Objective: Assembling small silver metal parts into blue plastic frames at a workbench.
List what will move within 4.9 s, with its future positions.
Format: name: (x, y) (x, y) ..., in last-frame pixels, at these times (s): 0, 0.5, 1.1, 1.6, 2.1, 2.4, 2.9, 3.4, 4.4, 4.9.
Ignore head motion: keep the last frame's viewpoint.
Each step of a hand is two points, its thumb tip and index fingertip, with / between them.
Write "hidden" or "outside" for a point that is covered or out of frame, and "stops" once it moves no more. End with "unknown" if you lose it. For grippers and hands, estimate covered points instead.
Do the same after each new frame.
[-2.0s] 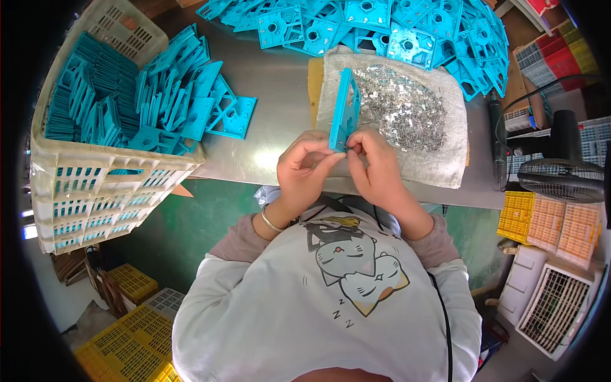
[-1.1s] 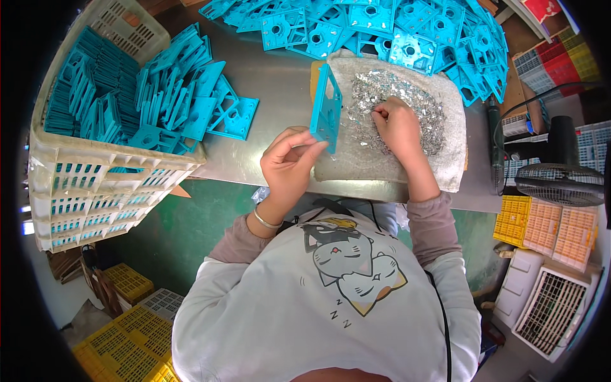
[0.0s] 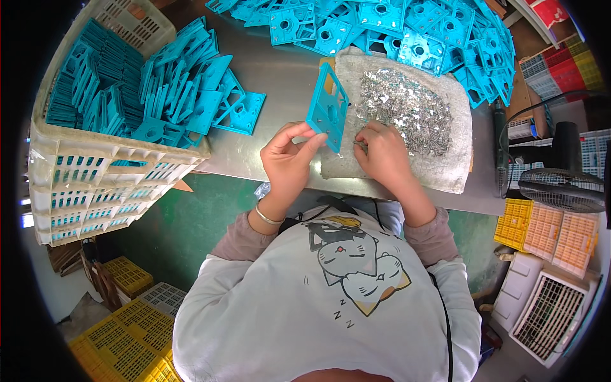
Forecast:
blue plastic frame: (327, 107) (328, 107) (327, 110) (334, 114) (352, 114) (354, 112) (358, 115) (361, 114) (359, 111) (380, 115)
left hand: (320, 141)/(312, 124) (322, 139)/(312, 122) (322, 141)/(313, 124) (325, 144)/(319, 127) (345, 155)/(343, 141) (347, 154)/(345, 140) (348, 158)/(348, 143) (350, 157)/(350, 144) (343, 154)/(349, 145) (363, 155)/(368, 145)
right hand: (360, 147)/(361, 145) (364, 152)/(364, 152) (359, 151)/(362, 150) (351, 142)/(352, 137) (356, 139)/(355, 133) (353, 142)/(360, 135) (355, 141)/(363, 143) (356, 141)/(363, 142) (361, 145)/(362, 147) (377, 145)/(373, 147)

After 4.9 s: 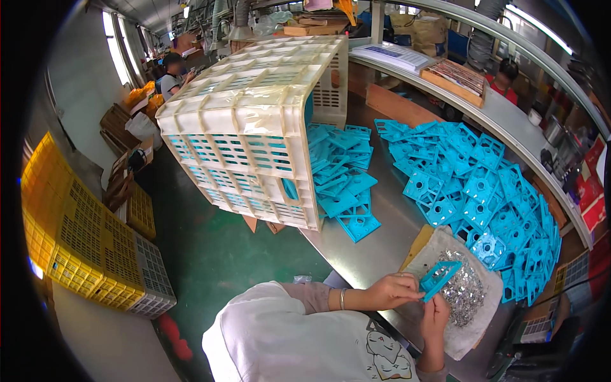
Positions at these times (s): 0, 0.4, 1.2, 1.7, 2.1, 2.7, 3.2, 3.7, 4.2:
left hand: (415, 299)/(423, 294) (418, 300)/(426, 293) (420, 303)/(430, 294) (424, 301)/(432, 294) (422, 291)/(430, 282) (422, 294)/(431, 286) (422, 293)/(432, 280) (422, 293)/(432, 261) (417, 256)/(422, 261)
right hand: (426, 299)/(422, 299) (432, 298)/(430, 298) (430, 299)/(435, 297) (435, 297)/(432, 297) (432, 288)/(439, 283) (431, 291)/(436, 291) (432, 290)/(436, 290) (437, 289)/(441, 288) (443, 298)/(453, 286)

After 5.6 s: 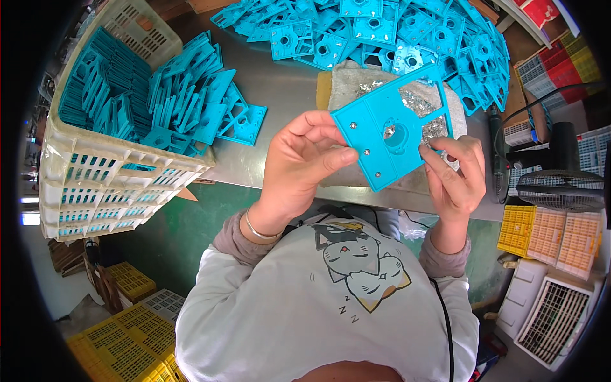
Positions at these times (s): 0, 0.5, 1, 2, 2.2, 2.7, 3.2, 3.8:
blue plastic frame: (393, 129) (393, 129) (382, 108) (365, 106) (359, 112) (357, 111) outside outside
left hand: (348, 155)/(341, 117) (348, 156)/(339, 120) (359, 156)/(341, 119) (365, 159)/(346, 125) (356, 146)/(337, 112) (328, 108)/(326, 92) (265, 3)/outside outside
right hand: (419, 168)/(422, 147) (417, 166)/(422, 147) (380, 154)/(386, 143) (379, 154)/(380, 145) (387, 152)/(386, 142) (391, 149)/(391, 138) (393, 180)/(399, 174) (392, 187)/(398, 176)

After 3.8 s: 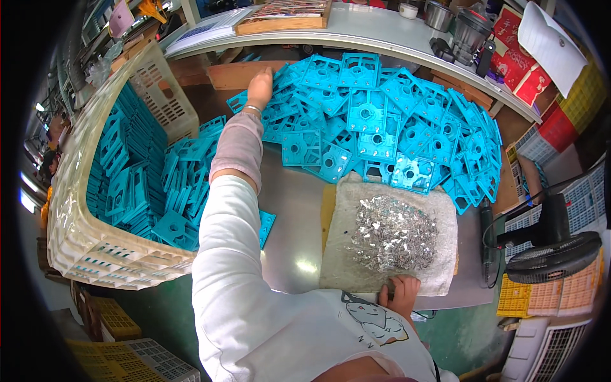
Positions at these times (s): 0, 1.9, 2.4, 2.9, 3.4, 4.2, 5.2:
blue plastic frame: (278, 75) (265, 88) stops

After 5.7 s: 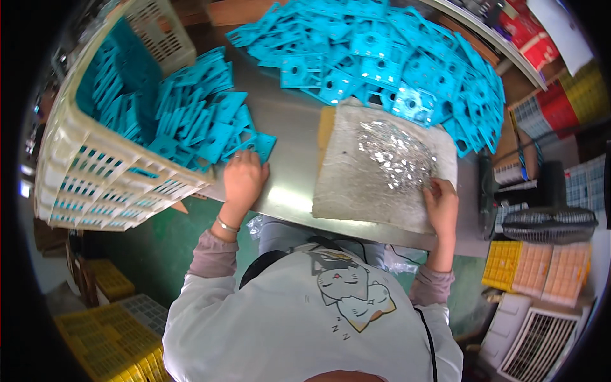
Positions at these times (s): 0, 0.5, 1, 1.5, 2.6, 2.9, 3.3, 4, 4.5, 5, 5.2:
blue plastic frame: (257, 148) (266, 150) (257, 135) (341, 144) stops
left hand: (264, 166)/(254, 162) (266, 149)/(263, 142) (247, 137)/(251, 128) (335, 158)/(347, 151) (361, 168)/(369, 163) (360, 171)/(363, 166) (360, 174)/(361, 170) (374, 175)/(374, 172) (382, 182)/(383, 184) (380, 184)/(383, 191) (377, 188)/(378, 190)
right hand: (426, 191)/(433, 181) (435, 182)/(438, 171) (431, 173)/(433, 169) (432, 178)/(433, 175) (434, 183)/(435, 182) (393, 184)/(395, 180) (380, 179)/(383, 178) (387, 182)/(401, 171) (389, 188)/(408, 176) (387, 190)/(405, 174) (381, 190)/(400, 173)

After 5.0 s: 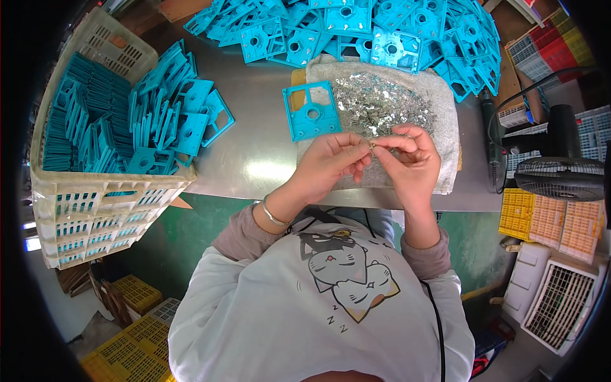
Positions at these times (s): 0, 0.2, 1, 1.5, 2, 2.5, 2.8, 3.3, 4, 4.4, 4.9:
blue plastic frame: (311, 110) (311, 110) (327, 116) (330, 119) (311, 111) (308, 110) (308, 110) (308, 110) (312, 109) (334, 119) (337, 124)
small silver metal part: (371, 145) (363, 146) (355, 138) (358, 149) (330, 129) hidden hidden hidden hidden hidden (363, 156)
small silver metal part: hidden hidden hidden hidden hidden hidden (365, 126) (368, 124) (359, 137) (340, 146) (340, 156)
left hand: (364, 145)/(369, 152) (361, 149)/(363, 151) (340, 154)/(331, 110) (344, 162)/(327, 114) (322, 141)/(313, 105) (347, 125)/(347, 119) (349, 126)/(350, 122) (359, 131)/(361, 126) (335, 139)/(327, 113) (343, 154)/(335, 108) (350, 166)/(331, 109)
right hand: (373, 150)/(392, 129) (368, 151)/(386, 129) (361, 148)/(364, 136) (393, 137)/(399, 131) (360, 128)/(364, 126) (359, 127)/(360, 123) (368, 131)/(369, 128) (373, 130)/(379, 123) (359, 139)/(376, 119) (346, 144)/(361, 132) (381, 161)/(391, 155)

